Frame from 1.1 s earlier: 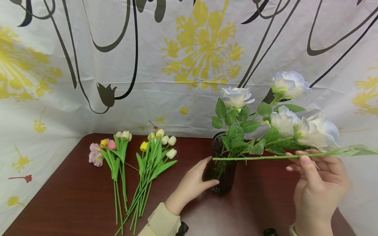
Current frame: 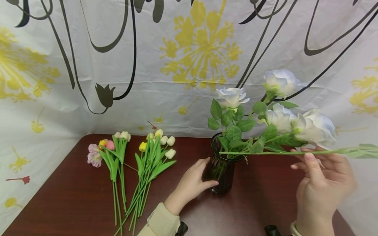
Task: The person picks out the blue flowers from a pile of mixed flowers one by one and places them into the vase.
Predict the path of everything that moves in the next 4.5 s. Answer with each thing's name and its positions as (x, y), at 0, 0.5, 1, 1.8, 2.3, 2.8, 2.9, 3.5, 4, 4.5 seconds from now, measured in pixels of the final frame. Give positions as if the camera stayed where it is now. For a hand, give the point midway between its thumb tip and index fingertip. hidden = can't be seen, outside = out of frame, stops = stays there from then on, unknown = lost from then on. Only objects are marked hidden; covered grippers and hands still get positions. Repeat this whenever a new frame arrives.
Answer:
pale blue rose with long stem: (343, 151) (332, 151) (324, 153) (307, 155) (288, 154) (272, 151) (272, 153) (268, 156) stops
right hand: (314, 150) (306, 151) (299, 153) (276, 151) (258, 153) (246, 156) (245, 156) stops

